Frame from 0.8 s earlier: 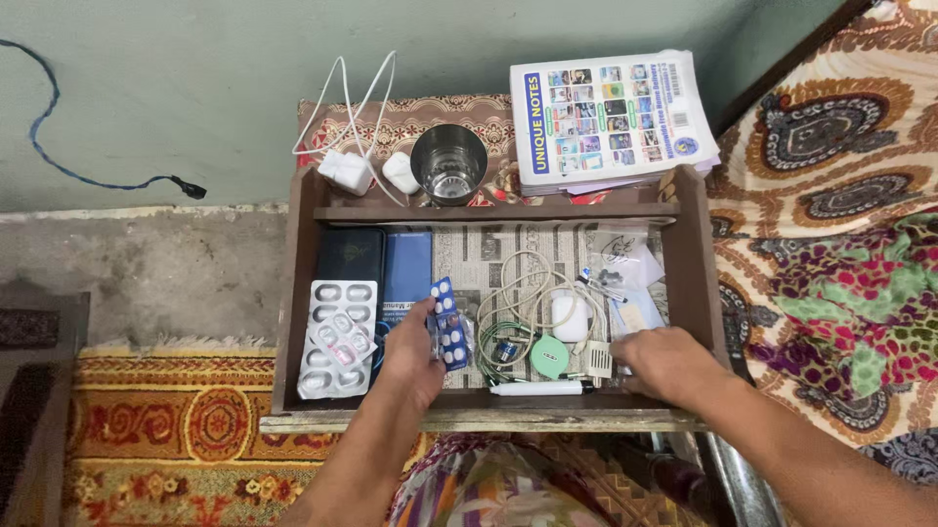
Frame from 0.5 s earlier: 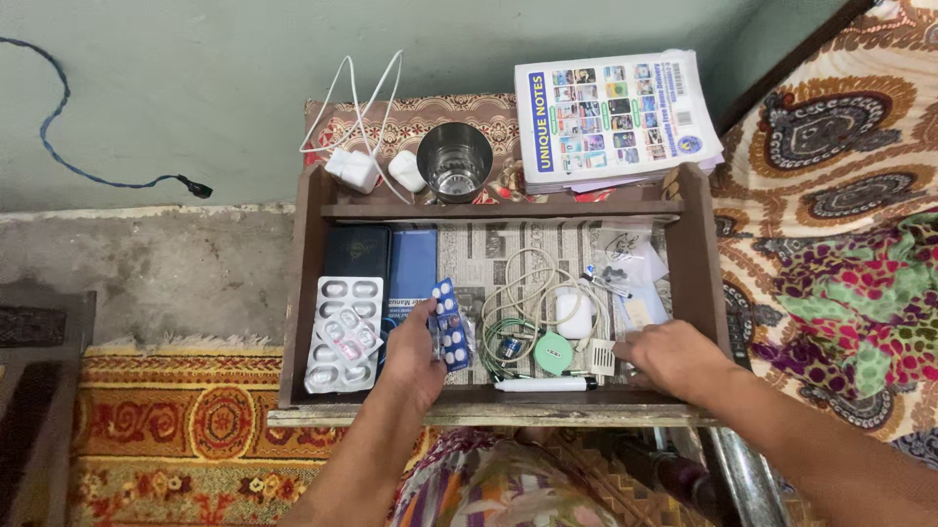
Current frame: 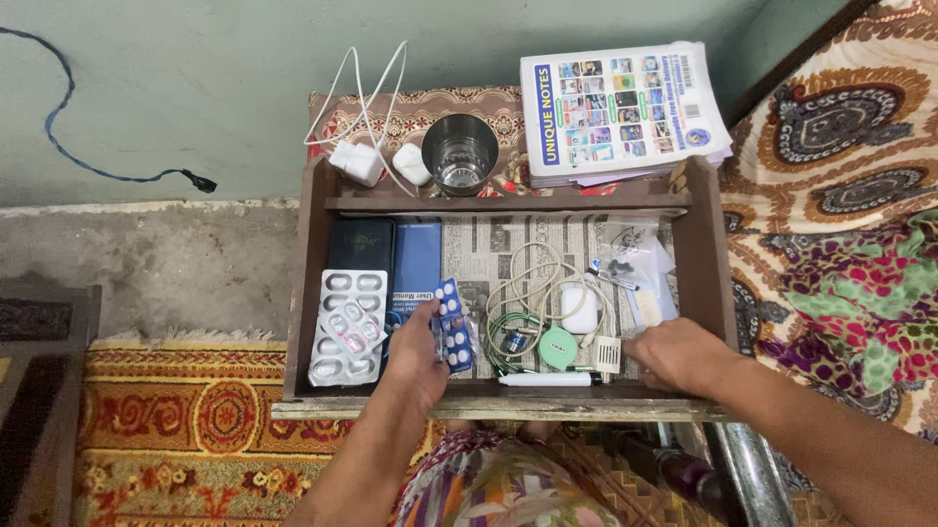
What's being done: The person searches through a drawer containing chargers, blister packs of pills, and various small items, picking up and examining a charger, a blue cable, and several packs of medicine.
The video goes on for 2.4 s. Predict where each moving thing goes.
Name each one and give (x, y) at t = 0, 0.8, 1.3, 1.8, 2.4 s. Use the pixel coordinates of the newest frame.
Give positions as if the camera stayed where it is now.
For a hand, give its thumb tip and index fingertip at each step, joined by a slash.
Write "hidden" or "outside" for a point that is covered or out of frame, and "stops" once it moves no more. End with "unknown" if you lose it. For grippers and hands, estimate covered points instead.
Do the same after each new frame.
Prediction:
bunch of blue and silver pill blister packs: (453, 328) (462, 325) (481, 334) (301, 332) (285, 346)
large silver blister pack with small pink pill pack: (349, 328) (349, 328) (349, 328) (349, 328) (377, 306)
left hand: (434, 302)/(448, 304) (440, 304)/(458, 305) (460, 306)/(480, 309) (265, 320)/(289, 306) (247, 336)/(264, 324)
right hand: (651, 375)/(644, 357) (618, 326)/(619, 322) (484, 350)/(475, 335) (409, 327)/(409, 319) (419, 309)/(424, 299)

